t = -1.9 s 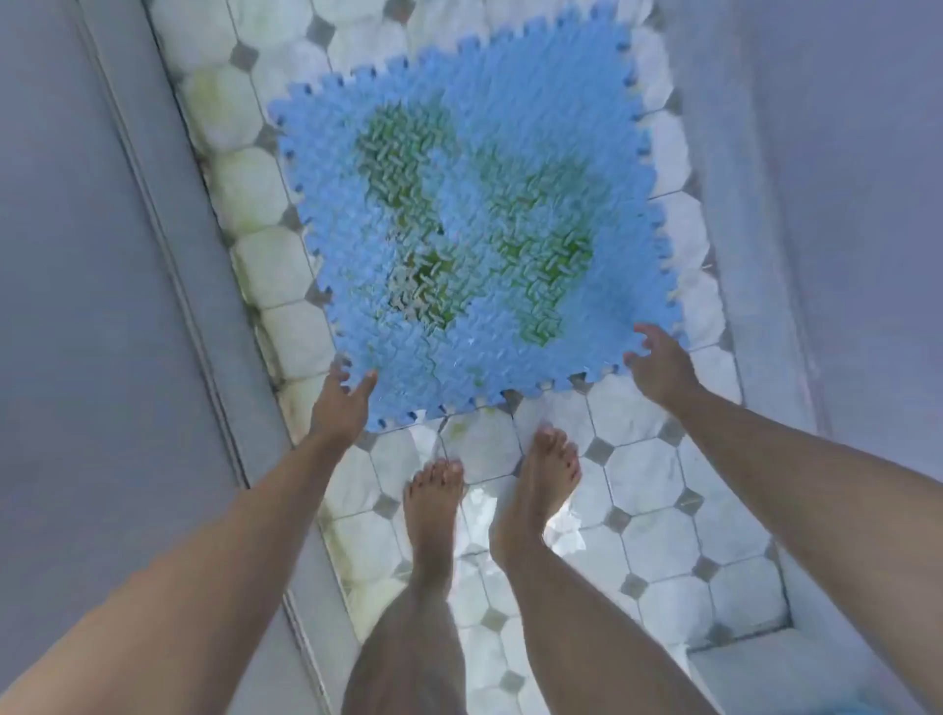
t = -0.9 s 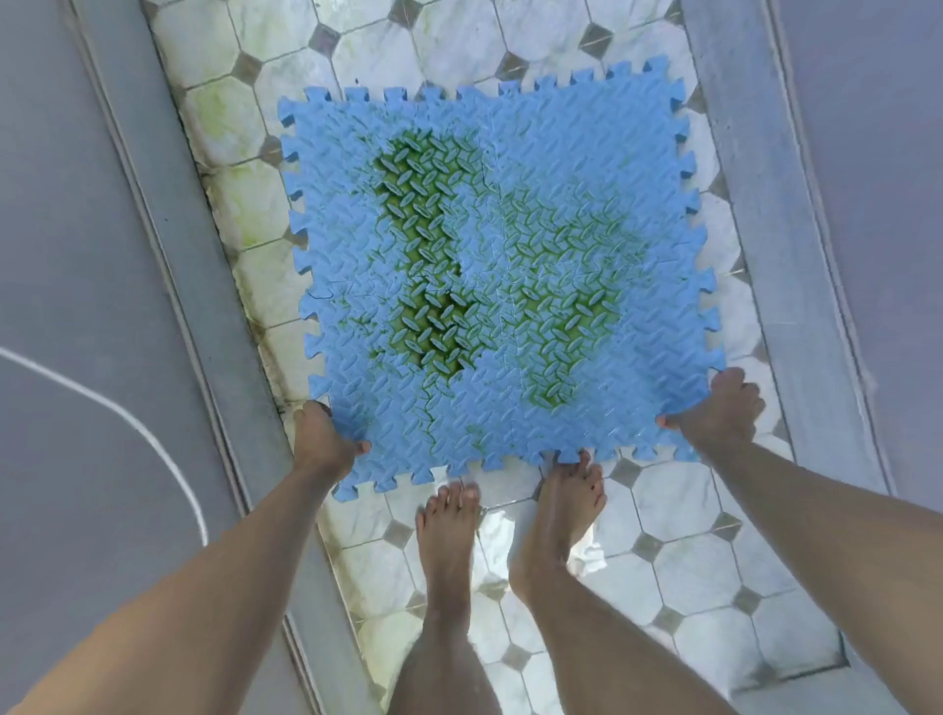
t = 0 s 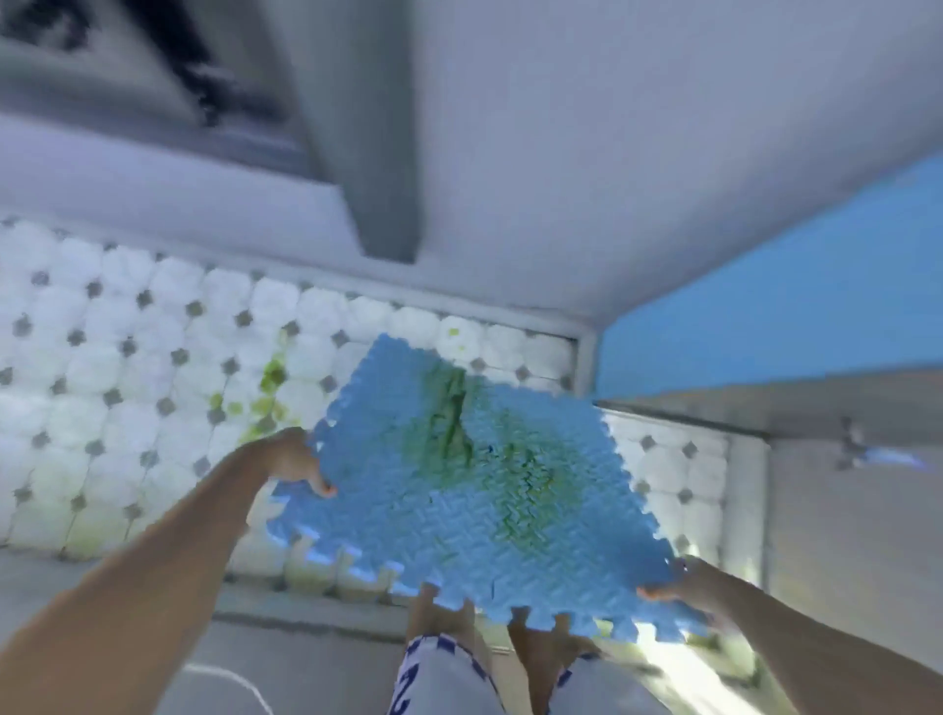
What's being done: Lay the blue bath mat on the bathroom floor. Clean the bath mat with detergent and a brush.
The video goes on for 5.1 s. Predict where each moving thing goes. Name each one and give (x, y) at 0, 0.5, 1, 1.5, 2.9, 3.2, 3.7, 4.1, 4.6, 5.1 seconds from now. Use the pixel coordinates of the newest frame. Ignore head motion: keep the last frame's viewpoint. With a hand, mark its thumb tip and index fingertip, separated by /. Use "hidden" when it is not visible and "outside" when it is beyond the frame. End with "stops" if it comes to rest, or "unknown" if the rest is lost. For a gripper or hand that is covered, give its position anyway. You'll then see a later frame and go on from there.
blue foam bath mat: (483, 486) (593, 561) (673, 589) (695, 565) (623, 520) stops
pink spray bottle: hidden outside outside outside outside outside outside outside outside (556, 432)
dark gray and yellow scrubbing cloth: hidden hidden outside outside outside outside outside outside outside (693, 629)
left hand: (325, 500)/(304, 485) (536, 478)/(515, 434) (658, 451)/(663, 458) (697, 472)/(704, 462) (773, 541)/(758, 504) outside outside outside outside (674, 523)/(656, 505)
right hand: (635, 597)/(652, 577) outside outside outside (750, 703)/(760, 710) outside outside outside outside (716, 643)/(714, 644)

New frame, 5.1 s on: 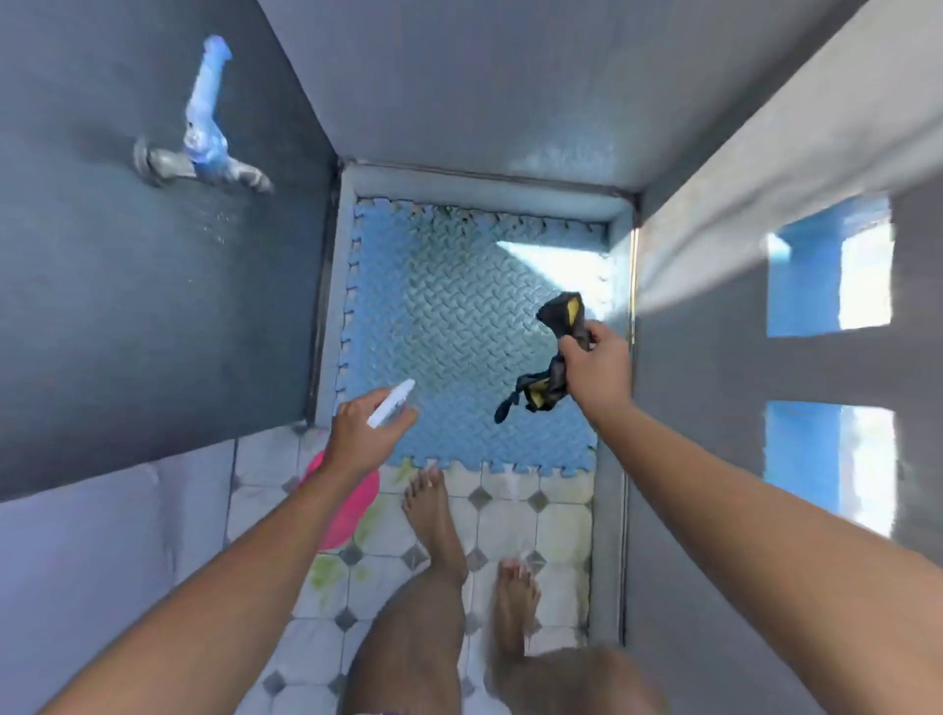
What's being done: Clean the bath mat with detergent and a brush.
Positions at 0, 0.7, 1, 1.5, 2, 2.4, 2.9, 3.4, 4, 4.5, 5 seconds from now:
pink spray bottle: (345, 504) (374, 439) (395, 438) (403, 436) (396, 435) (399, 434) (397, 434) (392, 429) (358, 469) (346, 498) (335, 512)
dark gray and yellow scrubbing cloth: (557, 354) (539, 300) (574, 319) (577, 311) (523, 337) (502, 373) (576, 323) (506, 316) (520, 307) (394, 363) (354, 408)
left hand: (415, 410)/(403, 414) (446, 386)/(415, 395) (471, 402)/(436, 403) (475, 388)/(445, 393) (466, 385)/(431, 392) (473, 395)/(442, 390) (473, 395)/(442, 404) (453, 369)/(422, 376) (392, 392)/(372, 406) (372, 420)/(352, 440) (345, 434)/(334, 447)
right hand: (566, 344)/(567, 351) (541, 300)/(542, 296) (572, 330)/(580, 319) (572, 315)/(592, 309) (516, 339)/(514, 322) (505, 386)/(495, 373) (576, 333)/(581, 328) (509, 324)/(504, 309) (521, 317)/(516, 299) (402, 372)/(386, 365) (365, 420)/(356, 417)

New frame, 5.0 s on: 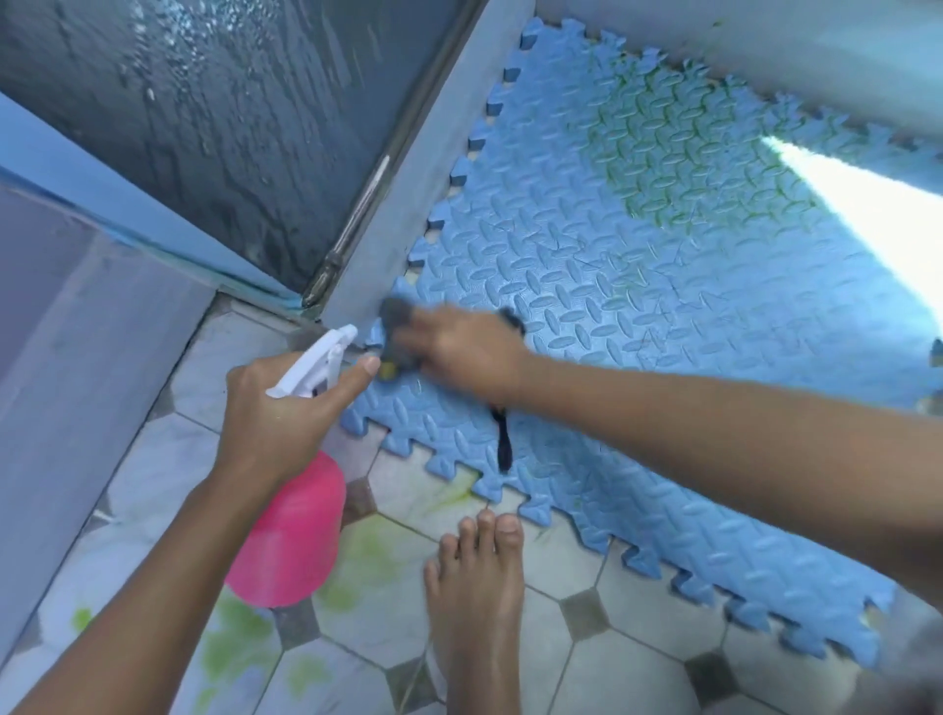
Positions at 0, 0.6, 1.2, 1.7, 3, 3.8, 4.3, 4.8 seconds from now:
pink spray bottle: (290, 519) (316, 522) (483, 316) (516, 227) (565, 174) (511, 228) (444, 275) (451, 258)
dark gray and yellow scrubbing cloth: (405, 336) (558, 279) (869, 235) (869, 234) (904, 151) (628, 128) (609, 37) (528, 173)
left hand: (366, 349)/(340, 382) (434, 376)/(383, 415) (644, 213)/(571, 224) (711, 242)/(659, 203) (746, 169)/(684, 176) (626, 104)/(571, 132) (535, 137)/(489, 171) (513, 117)/(472, 160)
right hand: (417, 359)/(403, 350) (563, 305)/(544, 279) (871, 253)/(880, 248) (865, 249)/(876, 249) (919, 178)/(933, 140) (633, 152)/(629, 122) (623, 52)/(623, 41) (490, 218)/(475, 213)

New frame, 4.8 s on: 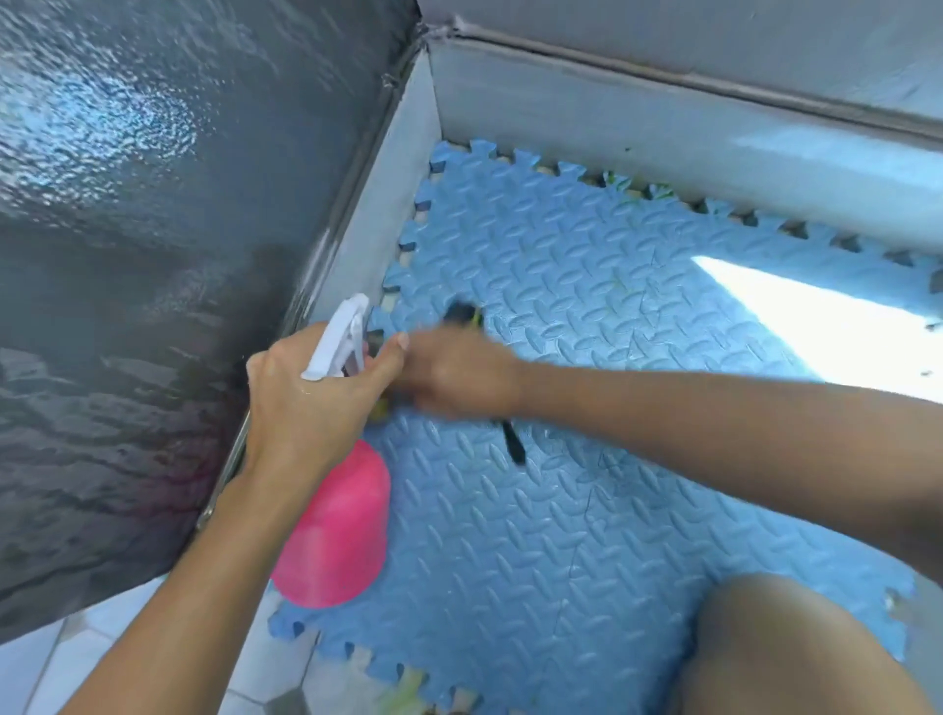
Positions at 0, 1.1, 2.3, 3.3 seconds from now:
pink spray bottle: (336, 513) (449, 400) (496, 412) (329, 530)
dark gray and yellow scrubbing cloth: (442, 332) (815, 239) (784, 272) (468, 162)
left hand: (396, 327)/(356, 379) (592, 266)/(521, 290) (675, 375)/(614, 361) (410, 348)/(372, 390)
right hand: (405, 388)/(389, 382) (794, 247)/(810, 240) (778, 297)/(781, 271) (462, 187)/(464, 175)

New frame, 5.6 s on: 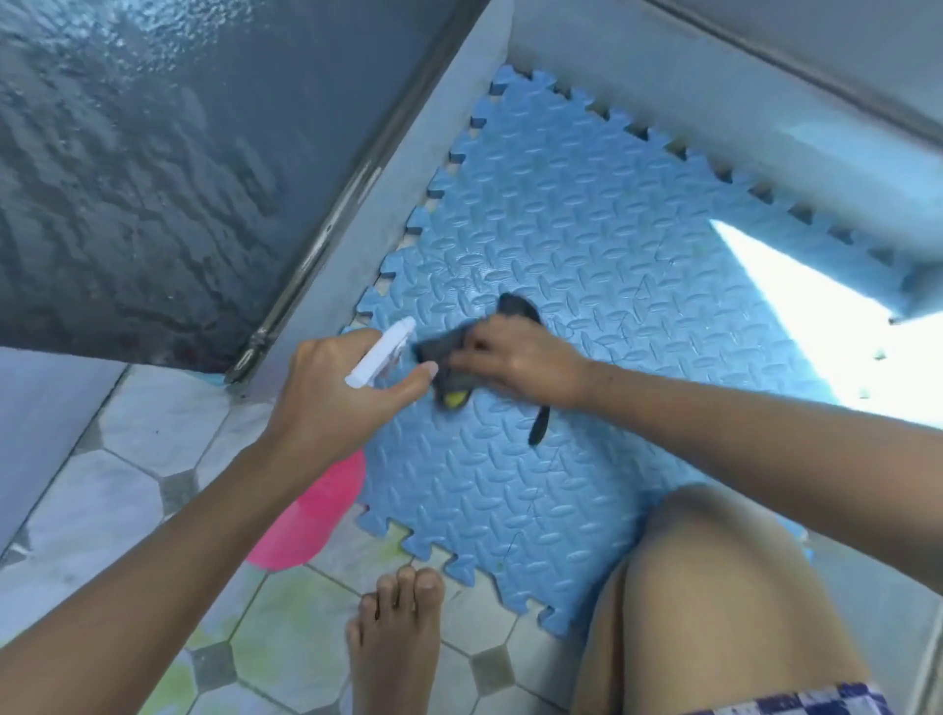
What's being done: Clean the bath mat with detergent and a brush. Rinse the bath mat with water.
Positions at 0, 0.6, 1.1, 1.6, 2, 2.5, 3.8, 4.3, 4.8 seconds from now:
pink spray bottle: hidden (390, 406) (385, 396) (361, 394) (347, 383) (356, 417) (233, 545) (92, 461) (104, 464)
dark gray and yellow scrubbing cloth: hidden (694, 212) (686, 216) (483, 288) (863, 320) (845, 322) (480, 406) (358, 400) (367, 372)

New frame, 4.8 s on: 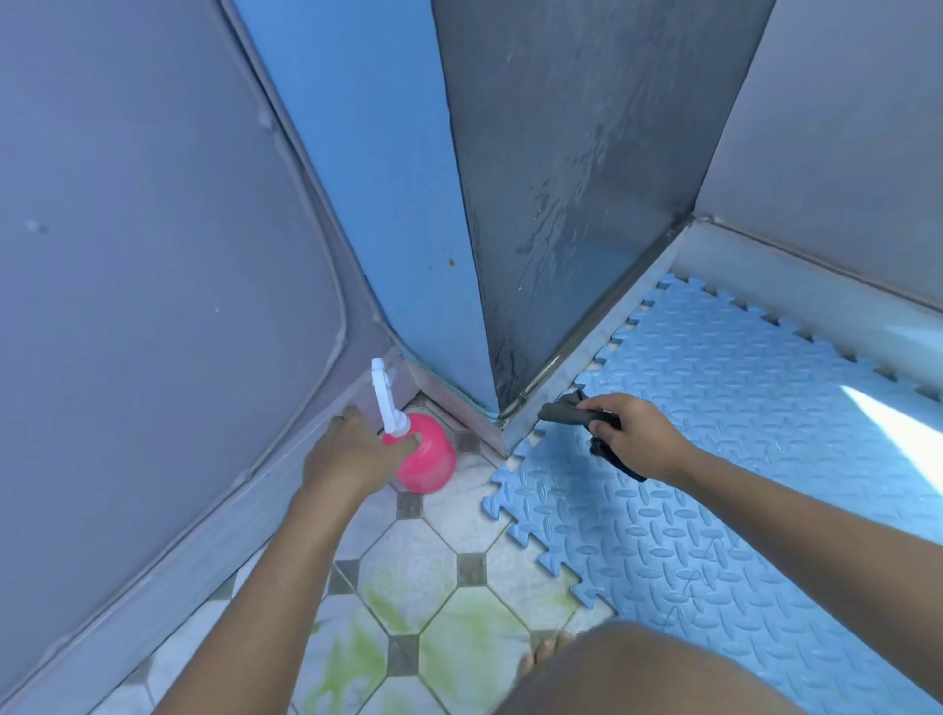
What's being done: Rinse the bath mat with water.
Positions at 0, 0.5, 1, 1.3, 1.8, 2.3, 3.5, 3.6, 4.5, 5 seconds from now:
dark gray and yellow scrubbing cloth: (589, 425) (794, 210) outside outside outside outside (538, 500) (548, 547) (718, 649) (876, 605)
left hand: (420, 433)/(365, 422) outside outside outside outside outside (594, 373)/(593, 375) (593, 380)/(592, 376) (619, 426)/(612, 399) (617, 425)/(609, 397)
right hand: (599, 421)/(578, 413) (820, 189)/(784, 178) outside outside outside outside (549, 531)/(539, 518) (570, 562)/(554, 556) (754, 691)/(736, 660) (880, 647)/(875, 622)

